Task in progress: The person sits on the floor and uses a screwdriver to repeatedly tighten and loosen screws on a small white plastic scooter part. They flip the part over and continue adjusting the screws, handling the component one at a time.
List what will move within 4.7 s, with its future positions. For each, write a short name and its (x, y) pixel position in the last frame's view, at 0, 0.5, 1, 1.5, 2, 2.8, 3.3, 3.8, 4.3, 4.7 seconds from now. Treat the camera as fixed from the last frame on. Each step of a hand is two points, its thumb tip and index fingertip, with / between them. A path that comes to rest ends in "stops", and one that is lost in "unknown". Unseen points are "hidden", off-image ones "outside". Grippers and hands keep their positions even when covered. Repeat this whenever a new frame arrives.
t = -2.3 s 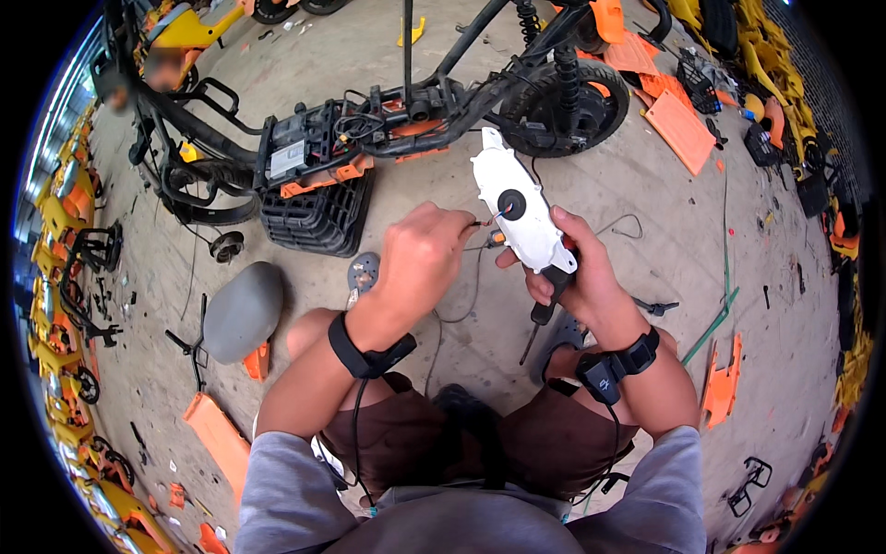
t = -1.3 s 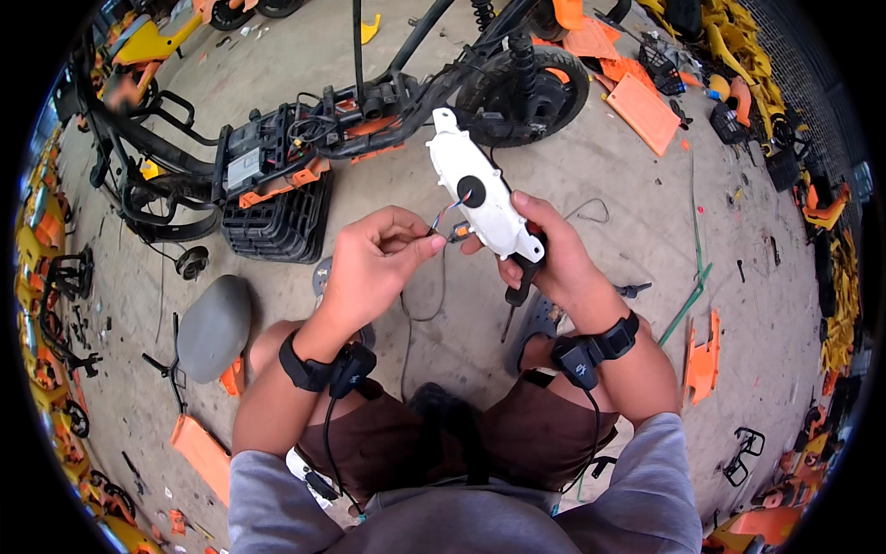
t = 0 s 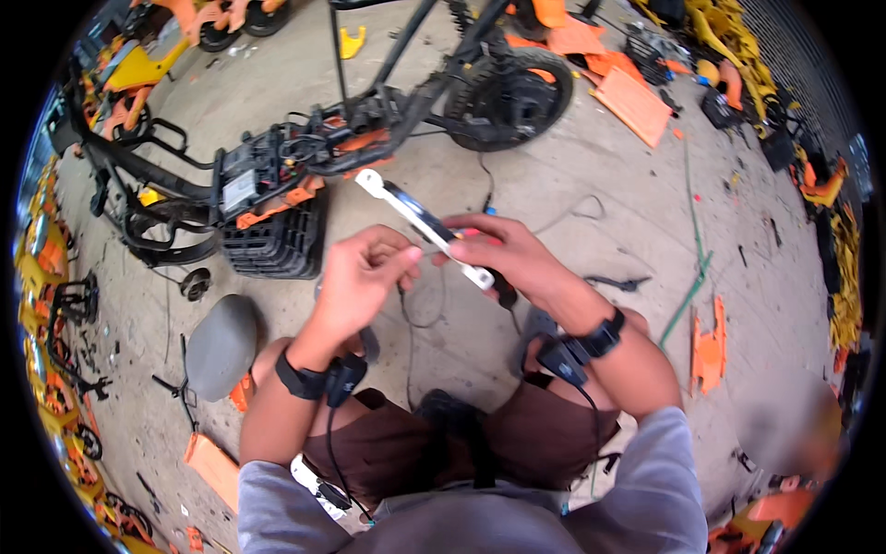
oval white plastic part with black face: (422, 226) (390, 207) (374, 163) (372, 219) (397, 235) (386, 270) (377, 256) (395, 238) (409, 225) (415, 247)
black and red screwdriver: (504, 292) (505, 260) (498, 251) (509, 299) (503, 184) (516, 238) (481, 274) (498, 277) (502, 284) (506, 275)
left hand: (414, 249)/(408, 251) (382, 210)/(386, 232) (376, 188)/(375, 192) (372, 222)/(363, 201) (388, 251)/(403, 187) (347, 199)/(378, 215) (309, 192)/(334, 204) (331, 208)/(357, 179) (409, 254)/(354, 169) (427, 287)/(417, 219)
right hand: (450, 242)/(440, 227) (487, 212)/(486, 188) (513, 224)/(511, 249) (508, 297)/(520, 296) (548, 165)/(544, 158) (559, 201)/(557, 183) (458, 278)/(457, 261) (466, 254)/(465, 252) (481, 234)/(477, 240) (481, 232)/(479, 232)

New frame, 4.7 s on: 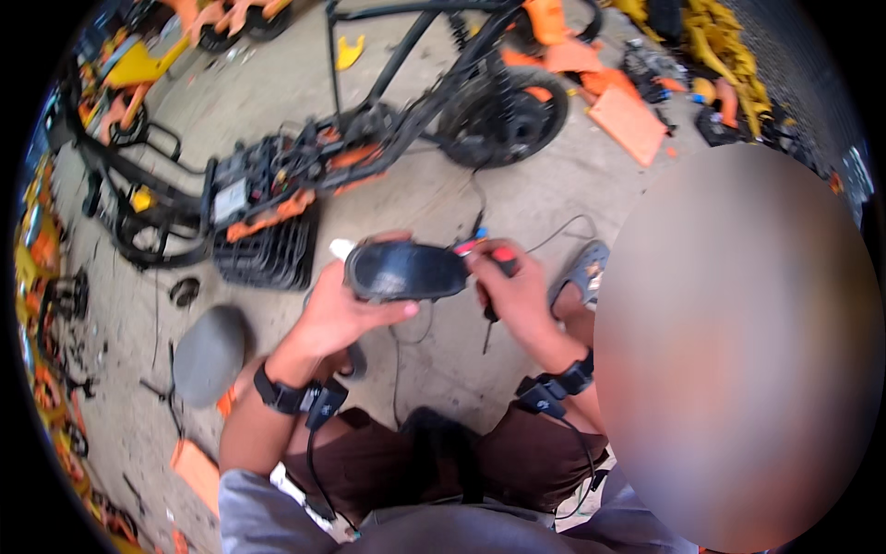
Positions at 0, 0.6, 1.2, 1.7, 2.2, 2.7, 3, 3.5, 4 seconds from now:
oval white plastic part with black face: (406, 270) (345, 228) (353, 236) (352, 256) (365, 261) (363, 261) (367, 265) (376, 262) (376, 260)
black and red screwdriver: (496, 299) (456, 275) (513, 199) (476, 247) (481, 255) (483, 250) (480, 249) (482, 243) (484, 237)
left hand: (416, 312)/(408, 242) (369, 243)/(331, 196) (380, 259)/(348, 209) (378, 272)/(354, 232) (387, 287)/(374, 241) (387, 286)/(375, 243) (384, 286)/(370, 247) (387, 283)/(372, 241) (393, 283)/(374, 245)
right hand: (472, 256)/(470, 255) (440, 264)/(455, 254) (570, 194)/(553, 181) (552, 230)/(530, 211) (550, 228)/(530, 211) (552, 221)/(529, 203) (548, 219)/(529, 204) (543, 205)/(522, 211) (546, 200)/(524, 212)

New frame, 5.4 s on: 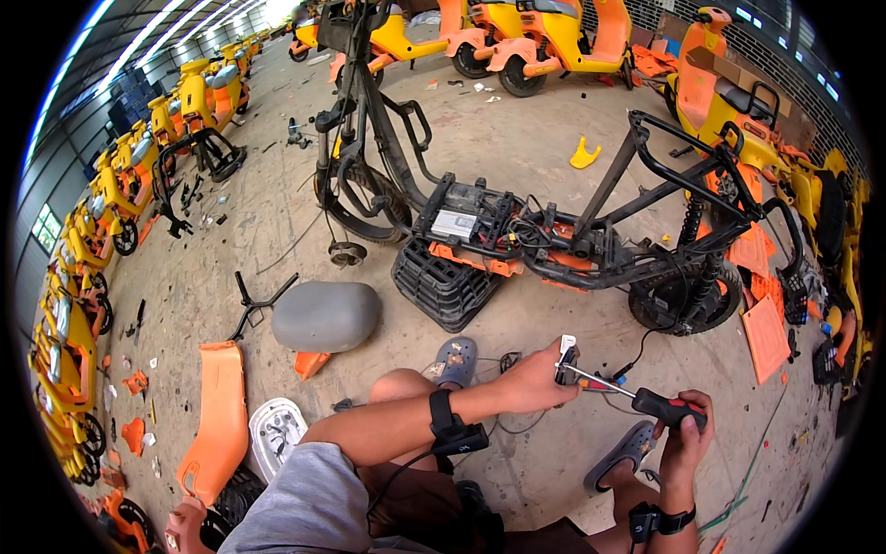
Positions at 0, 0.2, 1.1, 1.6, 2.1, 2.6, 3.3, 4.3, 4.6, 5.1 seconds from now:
left hand: (578, 393)/(575, 368) (576, 389)/(574, 358) (573, 385)/(572, 354) (577, 378)/(577, 354) (575, 378)/(578, 354) (571, 378)/(575, 351) (569, 377)/(573, 347) stops

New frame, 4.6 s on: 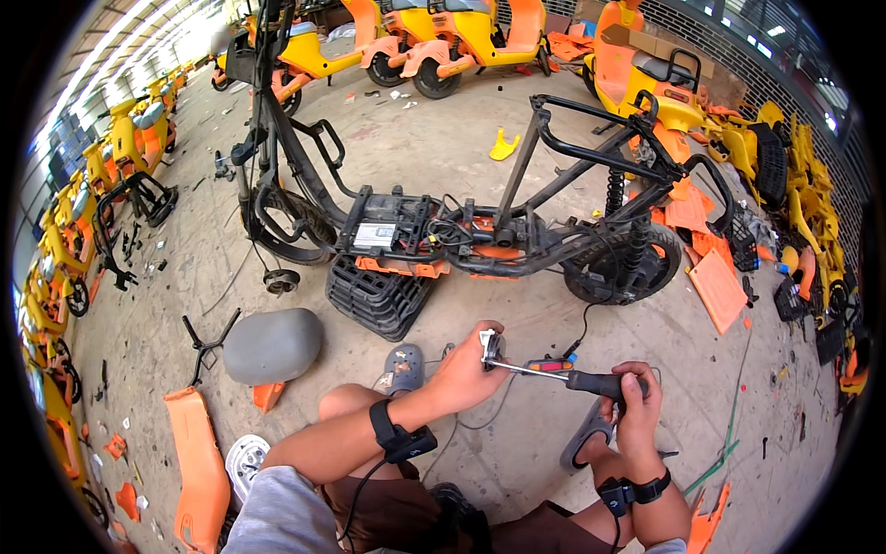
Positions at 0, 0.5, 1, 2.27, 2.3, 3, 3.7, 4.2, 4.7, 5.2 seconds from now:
left hand: (504, 364)/(500, 334) (506, 364)/(500, 336) (509, 360)/(502, 335) (527, 374)/(508, 337) (527, 374)/(508, 337) (520, 372)/(498, 338) (522, 376)/(500, 346) (520, 384)/(499, 348) (501, 374)/(497, 346) (499, 370)/(493, 344)
right hand: (626, 375)/(617, 373) (628, 374)/(617, 372) (621, 378)/(615, 372) (628, 375)/(621, 369) (627, 376)/(621, 369) (622, 380)/(620, 364) (622, 385)/(627, 365) (619, 392)/(630, 361) (624, 379)/(627, 357) (616, 386)/(622, 354)

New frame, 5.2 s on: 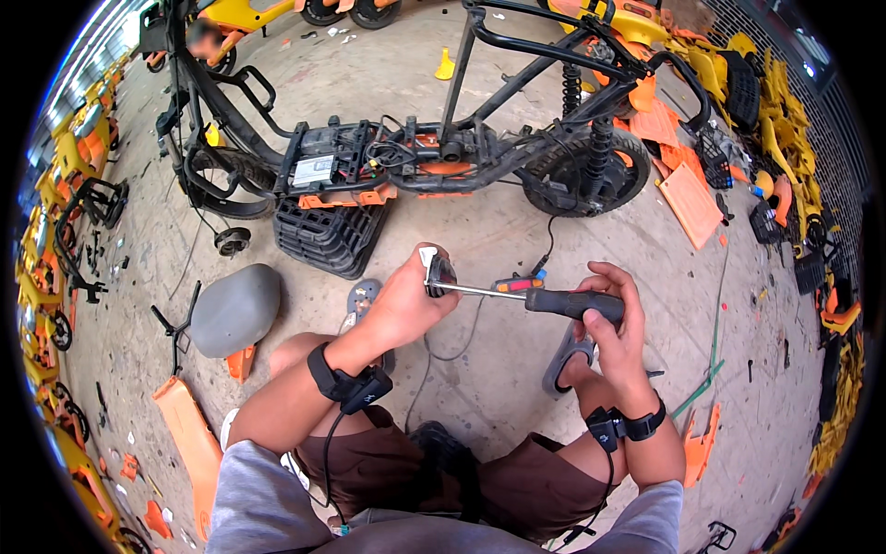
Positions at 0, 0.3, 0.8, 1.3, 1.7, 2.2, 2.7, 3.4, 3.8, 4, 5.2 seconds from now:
oval white plastic part with black face: (438, 273) (435, 271) (446, 270) (443, 264) (450, 263) (464, 267) (466, 263) (474, 265) (477, 267) stops
black and red screwdriver: (539, 299) (537, 296) (546, 298) (541, 298) (547, 292) (562, 288) (567, 284) (579, 280) (582, 279) stops
left hand: (455, 295)/(446, 267) (452, 292)/(443, 266) (461, 295)/(450, 268) (450, 285)/(443, 263) (460, 286)/(451, 255) (472, 300)/(465, 246) (477, 297)/(464, 265) (490, 302)/(469, 254) (496, 310)/(474, 256) (500, 314)/(478, 256) (501, 313)/(479, 244)
right hand: (590, 305)/(593, 267) (579, 300)/(594, 268) (582, 315)/(604, 268) (574, 315)/(592, 295) (583, 300)/(596, 286) (610, 285)/(614, 277) (621, 281)/(617, 276) (641, 271)/(623, 276) (644, 268)/(622, 275) stops

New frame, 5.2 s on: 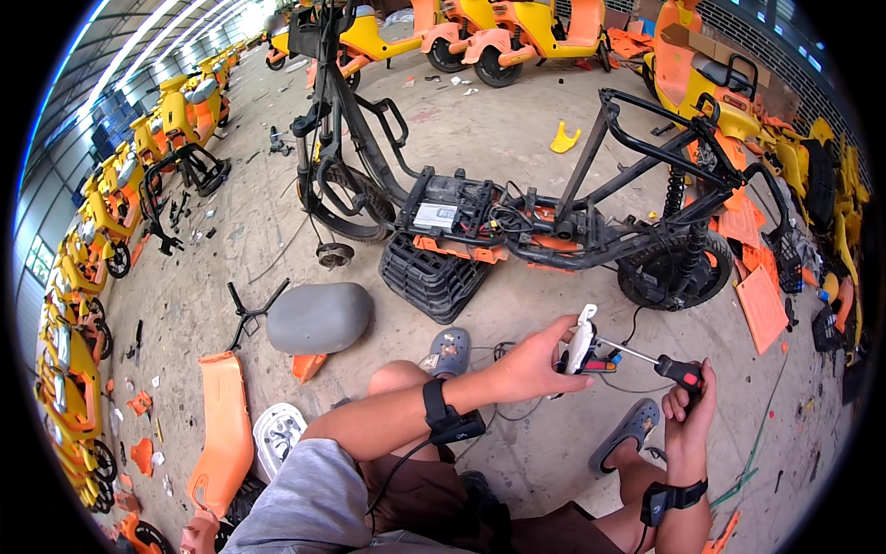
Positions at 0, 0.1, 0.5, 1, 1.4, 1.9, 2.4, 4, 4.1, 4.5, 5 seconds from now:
oval white plastic part with black face: (581, 341) (577, 342) (566, 337) (589, 370) (553, 341) (541, 342) (539, 344) (491, 324) stops
black and red screwdriver: (663, 366) (660, 367) (681, 359) (584, 336) (542, 317) (545, 324) stops
left hand: (588, 383)/(582, 321) (588, 383)/(584, 325) (574, 375)/(567, 326) (593, 399)/(610, 356) (573, 349)/(566, 328) (558, 337)/(557, 323) (558, 350)/(553, 325) (456, 260)/(550, 296) (459, 260)/(551, 295) (459, 263)/(550, 293) (466, 267)/(549, 299)
right hand: (712, 359)/(693, 370) (711, 361)/(692, 366) (723, 360)/(702, 375) (627, 353)/(615, 345) (685, 380)/(658, 361) (650, 412)/(641, 399) (646, 390)/(645, 383) (561, 423)/(552, 404) (562, 423)/(554, 405) (568, 418)/(560, 399) (571, 417)/(560, 392)

